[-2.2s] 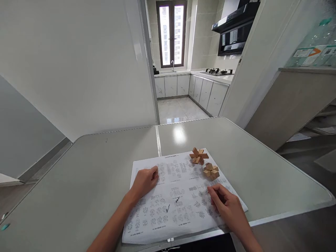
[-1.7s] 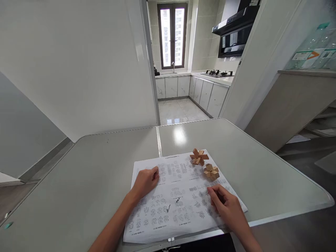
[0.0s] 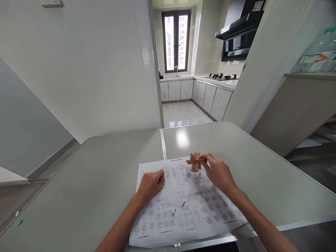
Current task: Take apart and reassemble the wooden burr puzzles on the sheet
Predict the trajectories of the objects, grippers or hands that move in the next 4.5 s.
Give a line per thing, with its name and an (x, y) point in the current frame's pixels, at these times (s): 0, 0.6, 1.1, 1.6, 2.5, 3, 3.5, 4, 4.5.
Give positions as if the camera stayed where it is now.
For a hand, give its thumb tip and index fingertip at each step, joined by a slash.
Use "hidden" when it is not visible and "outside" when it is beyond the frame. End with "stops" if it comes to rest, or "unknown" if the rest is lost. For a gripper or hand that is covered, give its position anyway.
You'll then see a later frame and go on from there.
flat notched wooden puzzle piece: (195, 162) (170, 176) (169, 176) (170, 176) (170, 177) (170, 176) (173, 177) (171, 182) (171, 181)
left hand: (160, 178)/(160, 182) (177, 192)/(173, 167) (177, 191)/(170, 167) (177, 191)/(170, 166) (176, 191)/(170, 167) (175, 189)/(166, 160) (177, 189)/(173, 166) (180, 194)/(174, 167) (178, 194)/(175, 168)
right hand: (202, 159)/(199, 161) (179, 174)/(176, 174) (178, 175)/(175, 174) (179, 175)/(175, 176) (179, 176)/(175, 177) (175, 181)/(174, 180) (179, 174)/(178, 177) (179, 174)/(179, 182) (179, 174)/(178, 181)

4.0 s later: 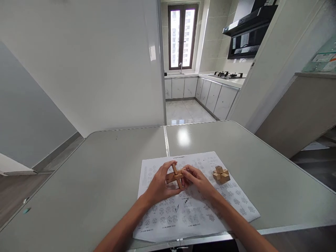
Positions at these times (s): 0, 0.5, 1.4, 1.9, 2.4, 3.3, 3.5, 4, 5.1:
flat notched wooden puzzle piece: (175, 177) (174, 176) (175, 175) (176, 175) (185, 164) (181, 170) hidden hidden (180, 170)
flat notched wooden puzzle piece: (178, 181) (180, 181) (180, 183) (180, 183) (178, 179) (176, 176) (176, 175) (177, 176) (186, 192)
flat slotted wooden puzzle piece: hidden hidden hidden hidden (172, 167) (173, 167) (175, 167) (176, 169) (183, 187)
left hand: (182, 190)/(178, 163) (181, 189)/(178, 164) (184, 193)/(178, 166) (184, 193)/(177, 165) (180, 185)/(174, 163) (179, 181)/(173, 159) (179, 181)/(174, 159) (179, 184)/(176, 160) (189, 196)/(187, 185)
right hand: (183, 170)/(183, 178) (183, 170)/(181, 177) (183, 170)/(181, 170) (183, 169)/(181, 170) (193, 161)/(190, 162) (185, 168)/(183, 168) (185, 170)/(182, 168) (184, 170)/(180, 168) (187, 196)/(184, 198)

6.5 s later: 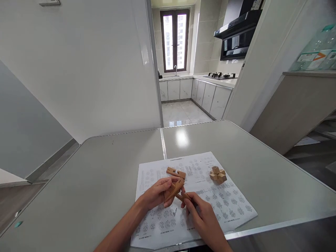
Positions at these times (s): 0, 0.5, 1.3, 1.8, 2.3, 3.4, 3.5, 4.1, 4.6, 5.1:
flat notched wooden puzzle piece: (176, 173) (176, 173) (176, 173) (176, 173) (176, 173) (176, 173) (178, 173) (171, 169) (168, 168) (164, 163)
flat notched wooden puzzle piece: (182, 197) (181, 196) (179, 195) (182, 191) (182, 191) (187, 185) (189, 185) (185, 179) (177, 175) (167, 169)
flat slotted wooden puzzle piece: (174, 192) (171, 186) (168, 171) (176, 191) (176, 200) (180, 193) (181, 192) (181, 185) (177, 182) (170, 173)
left hand: (172, 182)/(182, 184) (172, 182)/(180, 181) (169, 168)/(171, 167) (181, 186)/(182, 184) (187, 207)/(185, 190) (184, 199)/(184, 190) (185, 198)/(187, 184) (180, 188)/(186, 177) (178, 185)/(176, 180) (171, 175)/(165, 174)
right hand: (186, 199)/(183, 206) (186, 199)/(182, 205) (189, 194)/(185, 200) (187, 190)/(185, 189) (189, 191)/(186, 194) (188, 193)/(185, 196) stops

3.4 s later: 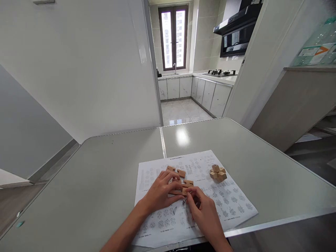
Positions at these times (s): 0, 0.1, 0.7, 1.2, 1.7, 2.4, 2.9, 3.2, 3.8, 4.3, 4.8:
flat notched wooden puzzle piece: (177, 172) (178, 172) (170, 168) (168, 167) (163, 162) (158, 161) (157, 160) (158, 161) hidden hidden (156, 164)
flat notched wooden puzzle piece: (187, 184) (188, 183) (185, 177) (176, 174) (167, 168) (161, 166) (160, 167) (160, 166) (162, 169) hidden hidden
flat slotted wooden puzzle piece: (180, 192) (180, 191) (181, 184) (177, 181) (169, 172) (163, 171) (162, 171) (162, 171) (164, 173) (165, 172) hidden
chunky light wooden burr puzzle: (218, 174) (218, 174) (218, 174) (218, 174) (218, 174) (218, 174) (220, 170) (220, 170) (205, 162) (185, 162) (184, 165)
left hand: (184, 197)/(183, 188) (184, 197)/(186, 183) (180, 186)/(185, 176) (178, 184)/(176, 179) (171, 174)/(165, 173) (164, 172)/(161, 164) (165, 172)/(160, 162) (165, 173)/(162, 161) (166, 175)/(167, 164) (167, 176)/(170, 168) (169, 177)/(172, 171)
right hand: (188, 192)/(185, 195) (187, 192)/(185, 195) (187, 193)/(185, 196) (187, 192)/(184, 196) (187, 193)/(185, 197) (191, 190)/(187, 191) (217, 173)/(218, 165) (217, 172)/(219, 164) (199, 160)/(202, 159) (186, 154)/(181, 158) (185, 157)/(179, 159)

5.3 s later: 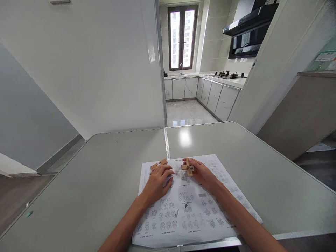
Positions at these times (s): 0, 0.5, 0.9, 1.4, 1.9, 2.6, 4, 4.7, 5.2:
chunky light wooden burr puzzle: (188, 167) (188, 167) (188, 167) (187, 168) (182, 173) (177, 170) (176, 177) (178, 181) (177, 180)
left hand: (171, 179)/(175, 176) (171, 178)/(175, 175) (171, 178)/(176, 175) (173, 178)/(176, 172) (176, 179)/(176, 173) (172, 171)/(171, 171) (178, 177)/(178, 169) (184, 192)/(179, 168) (183, 190)/(178, 169)
right hand: (189, 159)/(183, 161) (189, 159)/(183, 161) (190, 159)/(183, 161) (190, 160)/(183, 161) (184, 168)/(176, 167) (183, 167)/(180, 166) (181, 176)/(177, 168) (184, 181)/(179, 185) (182, 182)/(178, 179)

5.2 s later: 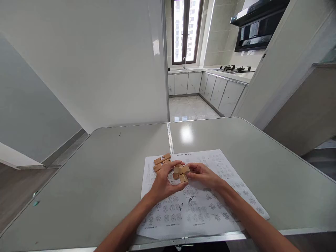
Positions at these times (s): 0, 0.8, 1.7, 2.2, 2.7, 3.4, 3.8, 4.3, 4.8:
left hand: (187, 183)/(182, 163) (184, 175)/(179, 161) (186, 176)/(182, 166) (186, 177)/(183, 166) (186, 174)/(180, 161) (187, 177)/(181, 163) (186, 175)/(182, 164) (188, 180)/(182, 165) (191, 187)/(183, 167)
right hand: (186, 175)/(181, 173) (184, 171)/(180, 166) (185, 171)/(183, 166) (185, 171)/(184, 167) (187, 169)/(185, 165) (184, 174)/(183, 169) (185, 171)/(181, 166) (185, 169)/(182, 165) (184, 173)/(182, 168)

